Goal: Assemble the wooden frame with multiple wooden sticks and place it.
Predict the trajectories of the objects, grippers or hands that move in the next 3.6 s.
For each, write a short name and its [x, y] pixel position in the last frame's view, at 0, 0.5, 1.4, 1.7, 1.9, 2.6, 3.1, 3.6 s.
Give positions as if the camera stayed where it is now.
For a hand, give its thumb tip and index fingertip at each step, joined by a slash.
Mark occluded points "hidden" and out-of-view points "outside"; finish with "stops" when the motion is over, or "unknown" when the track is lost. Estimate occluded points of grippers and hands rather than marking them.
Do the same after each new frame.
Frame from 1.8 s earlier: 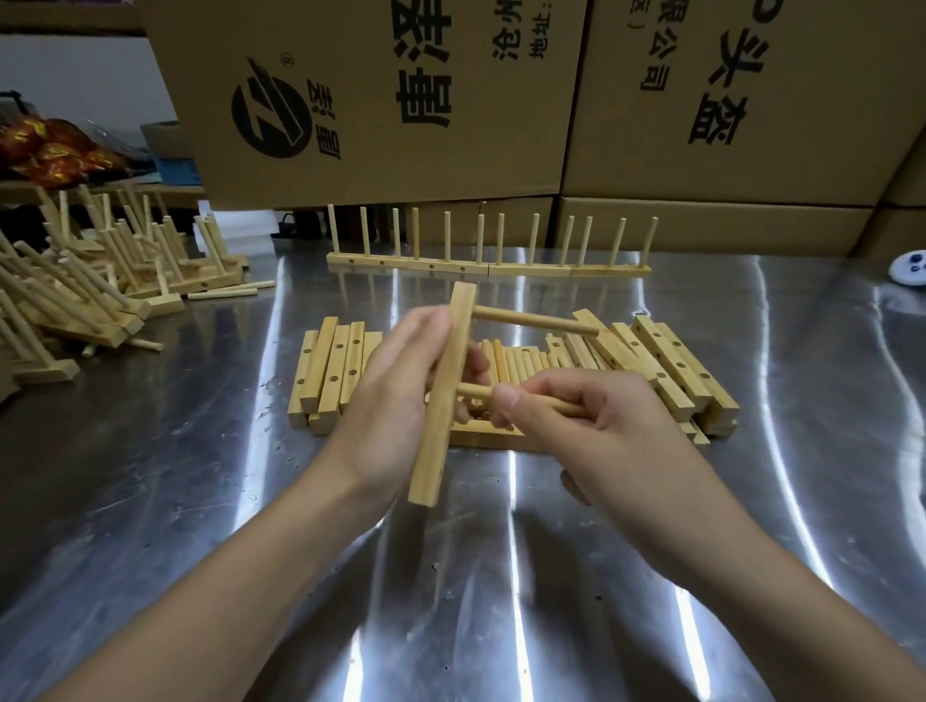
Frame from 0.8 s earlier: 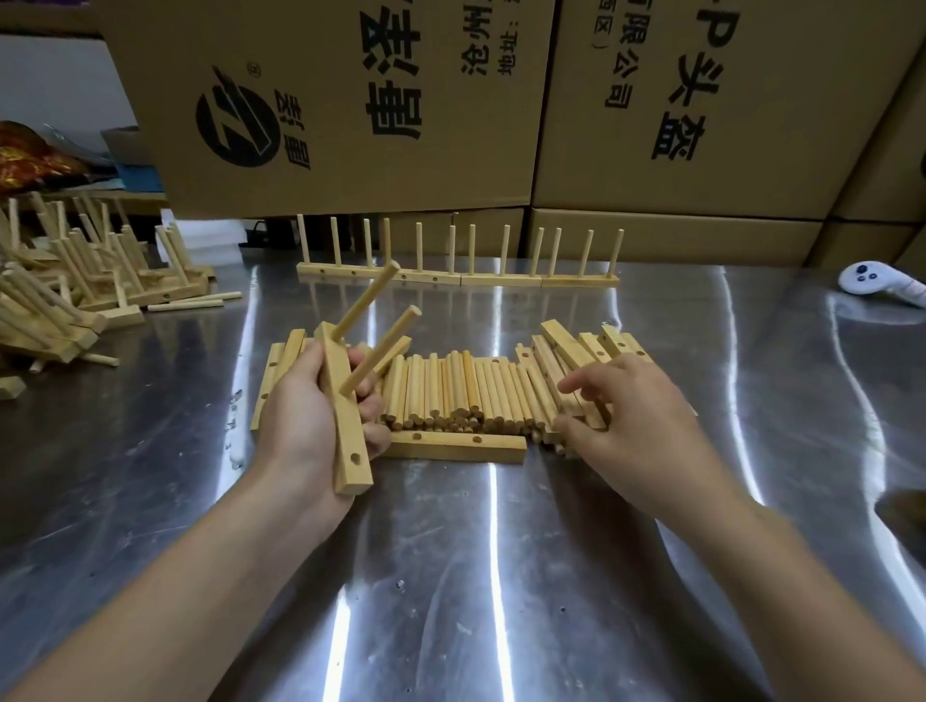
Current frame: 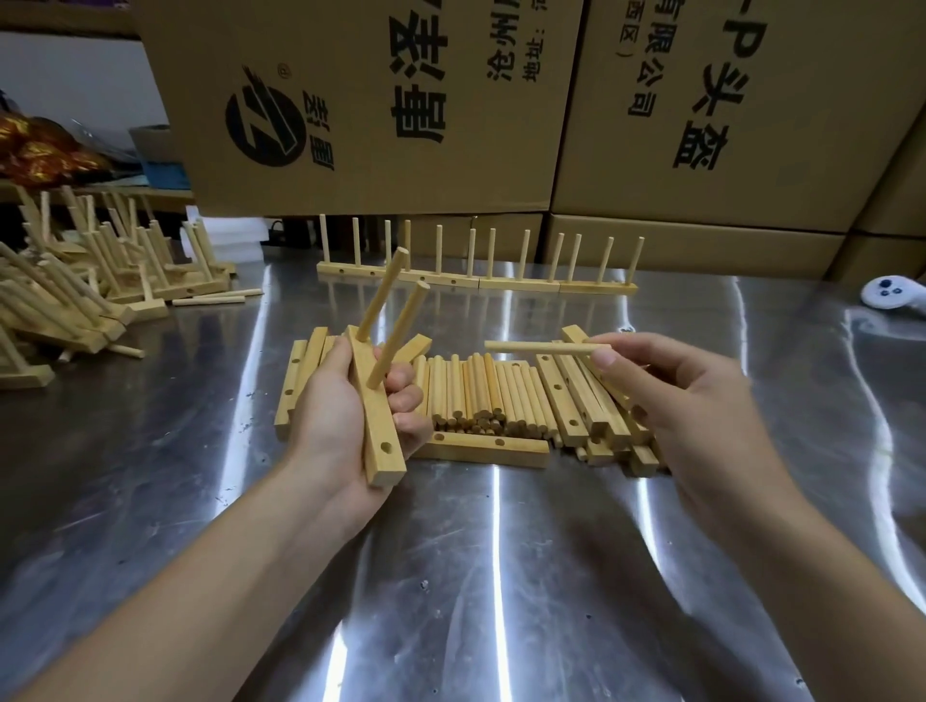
wooden bar with holes: [375, 407] [383, 402] [368, 392] [369, 388] [382, 392] [418, 402] [434, 351] [389, 399]
round wooden stick: [399, 333] [398, 324] [407, 327] [428, 342] [448, 362] [494, 405] [506, 423] [456, 368]
round wooden stick: [547, 347] [503, 372] [455, 424] [450, 438] [456, 454] [448, 492] [449, 498] [463, 456]
left hand: [358, 328]/[397, 359] [374, 323]/[409, 347] [346, 314]/[380, 345] [343, 303]/[382, 345] [359, 301]/[397, 348] [403, 301]/[443, 360] [426, 317]/[459, 377] [341, 304]/[407, 322]
right hand: [599, 347]/[588, 339] [565, 380]/[549, 350] [508, 421]/[496, 422] [502, 437]/[491, 432] [503, 444]/[471, 453] [443, 475]/[464, 540] [439, 497]/[478, 548] [486, 431]/[485, 389]

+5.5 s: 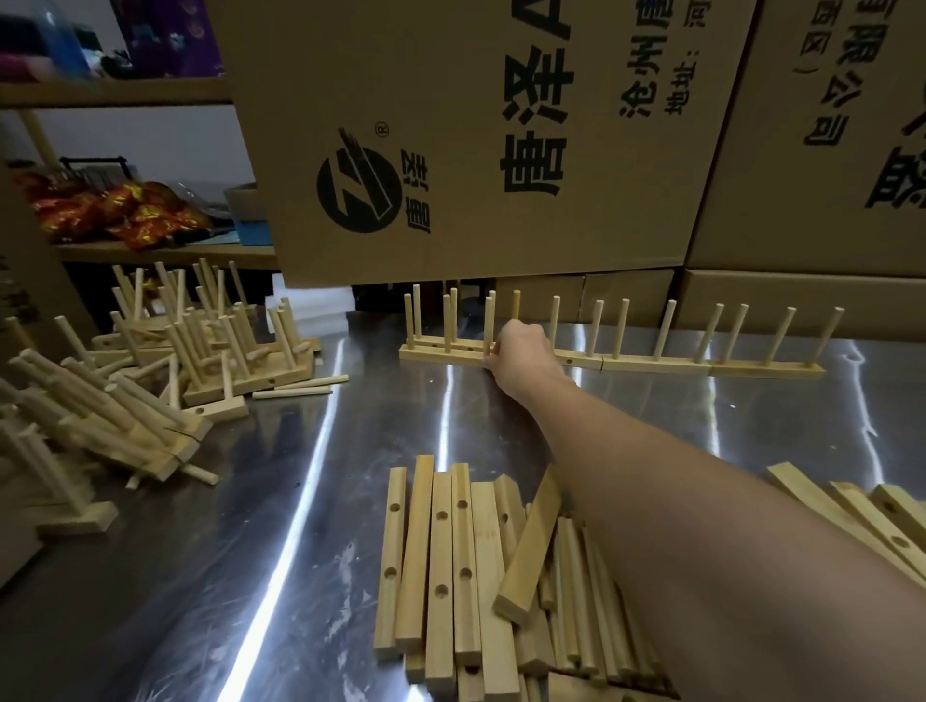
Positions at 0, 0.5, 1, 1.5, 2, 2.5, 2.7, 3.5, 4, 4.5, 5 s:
wooden bar with holes: [530, 546] [530, 546] [530, 546] [544, 545] [575, 500] [638, 498] [608, 518] [546, 561] [528, 546] [527, 549] [534, 563]
round wooden stick: hidden hidden hidden hidden hidden hidden hidden [827, 672] [795, 659] [779, 647] [767, 695]

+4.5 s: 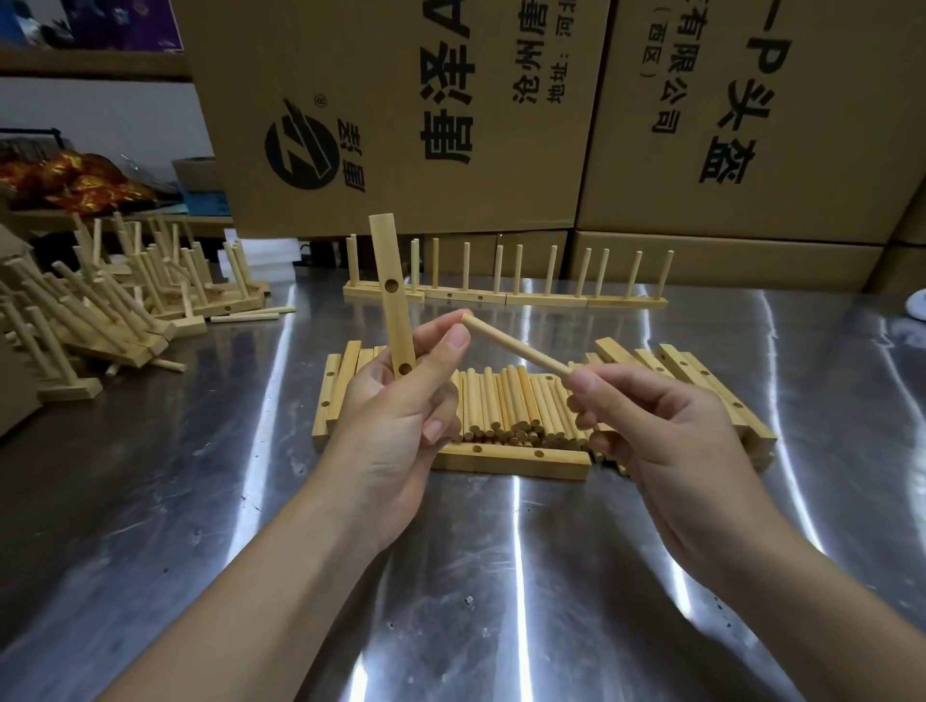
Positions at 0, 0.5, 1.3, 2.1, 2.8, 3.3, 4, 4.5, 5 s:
wooden bar with holes: [395, 311] [396, 310] [439, 323] [503, 381] [532, 384] [546, 390] [545, 392] [504, 376] [489, 392]
round wooden stick: [521, 347] [511, 365] [530, 413] [577, 384] [633, 383] [616, 376] [592, 383] [598, 355] [537, 292]
left hand: [463, 340]/[470, 319] [459, 333]/[463, 325] [505, 358]/[504, 355] [498, 368]/[544, 359] [528, 395]/[569, 332] [538, 410]/[579, 345] [544, 400]/[567, 338] [504, 366]/[550, 359] [476, 349]/[512, 334]
right hand: [584, 378]/[564, 376] [570, 391]/[533, 418] [545, 416]/[499, 426] [580, 379]/[560, 400] [604, 366]/[591, 386] [609, 370]/[588, 413] [596, 377]/[574, 426] [654, 315]/[575, 369] [493, 454]/[496, 427]

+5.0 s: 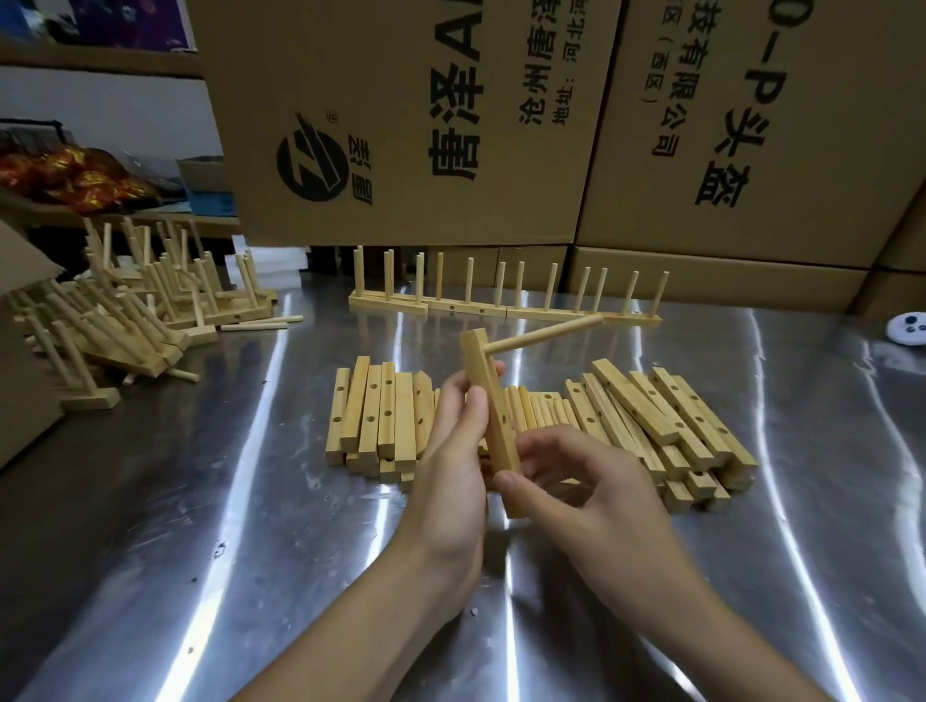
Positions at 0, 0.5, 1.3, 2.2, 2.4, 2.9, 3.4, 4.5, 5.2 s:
wooden bar with holes: [495, 417] [363, 390] [366, 361] [426, 379] [431, 377] [446, 383] [479, 393] [518, 404] [525, 384]
round wooden stick: [544, 333] [393, 293] [362, 253] [436, 281] [444, 280] [472, 289] [510, 298] [605, 361] [605, 366]
round wooden stick: hidden hidden hidden [554, 369] [543, 375] [545, 376] [555, 392] [555, 421] [568, 431]
left hand: [487, 385]/[519, 369] [347, 347]/[386, 343] [360, 321]/[396, 316] [459, 364]/[439, 347] [487, 361]/[447, 342] [499, 366]/[468, 350] [530, 372]/[507, 360] [526, 362]/[556, 386] [523, 357]/[548, 387]
right hand: [499, 479]/[503, 455] [561, 420]/[549, 422] [539, 461]/[549, 423] [615, 381]/[595, 380] [601, 381]/[588, 379] [601, 384]/[583, 381] [574, 394]/[551, 388] [545, 407]/[531, 440] [537, 418]/[524, 447]

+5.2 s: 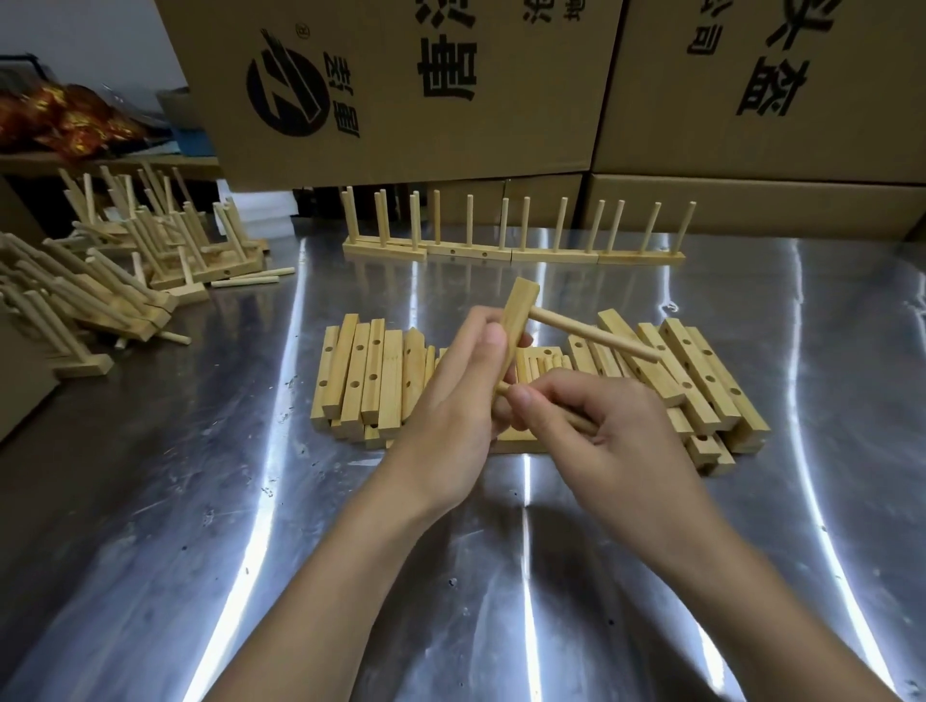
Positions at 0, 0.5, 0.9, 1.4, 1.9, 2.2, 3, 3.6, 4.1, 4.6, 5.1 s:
wooden bar with holes: [505, 355] [458, 395] [424, 351] [409, 337] [416, 334] [431, 331] [433, 355] [422, 352] [427, 349] [439, 354] [450, 356]
round wooden stick: [595, 334] [514, 315] [442, 257] [414, 228] [421, 220] [433, 218] [455, 238] [439, 235] [473, 246] [501, 265] [525, 274]
round wooden stick: [550, 407] [524, 387] [480, 318] [459, 291] [466, 283] [478, 277] [478, 307] [463, 302] [492, 319] [509, 340] [526, 357]
round wooden stick: hidden hidden hidden hidden hidden [571, 379] [521, 386] [490, 407] [512, 418] [495, 435] [493, 439]
left hand: [501, 326]/[532, 357] [452, 343]/[474, 355] [401, 311]/[428, 314] [376, 302]/[414, 296] [385, 295]/[426, 295] [396, 292]/[439, 292] [407, 304]/[462, 305] [395, 300]/[446, 302] [404, 289]/[460, 307] [418, 299]/[476, 324] [430, 296]/[489, 328]
right hand: [517, 392]/[502, 423] [538, 400]/[548, 362] [583, 385]/[581, 366] [558, 438]/[568, 377] [556, 435]/[545, 395] [587, 372]/[579, 365] [569, 379]/[557, 364] [522, 418]/[508, 407] [508, 419]/[504, 431] [487, 437]/[475, 431] [483, 436]/[494, 477]

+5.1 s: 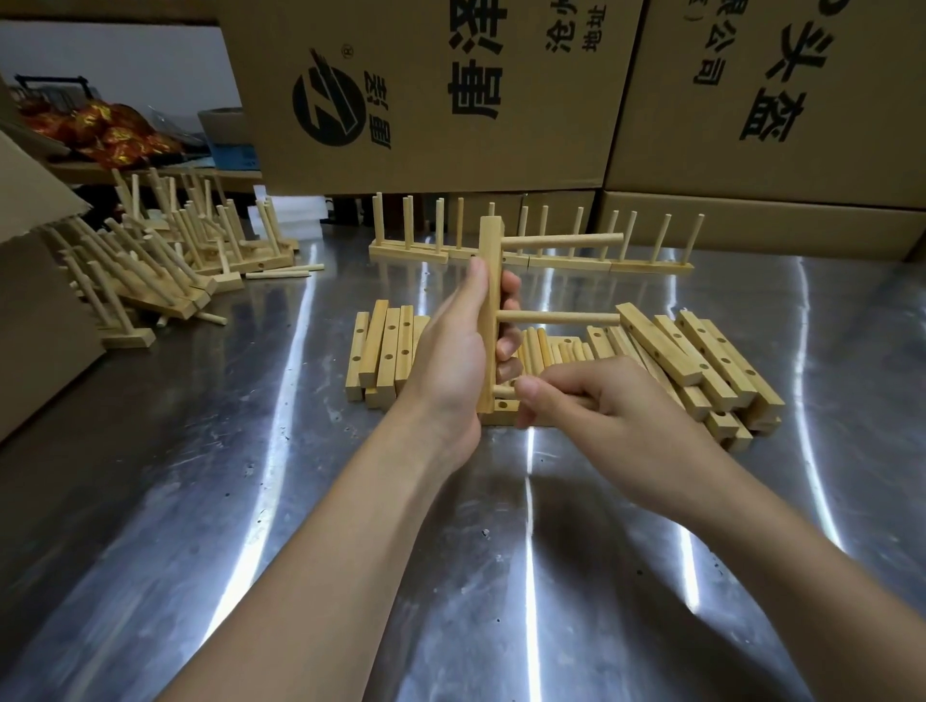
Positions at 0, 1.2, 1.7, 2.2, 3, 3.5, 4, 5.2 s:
wooden bar with holes: [489, 316] [486, 314] [460, 297] hidden hidden [488, 262] stops
round wooden stick: [561, 239] [547, 227] [457, 198] hidden hidden [458, 228] stops
round wooden stick: [560, 317] [552, 308] [508, 256] hidden hidden [491, 234] stops
round wooden stick: [528, 392] [553, 383] [562, 311] hidden hidden [526, 237] stops
left hand: [473, 259]/[526, 290] [460, 258]/[524, 291] [421, 265]/[483, 250] unknown
right hand: [520, 387]/[528, 430] [516, 370]/[507, 387] [510, 357]/[509, 340] unknown

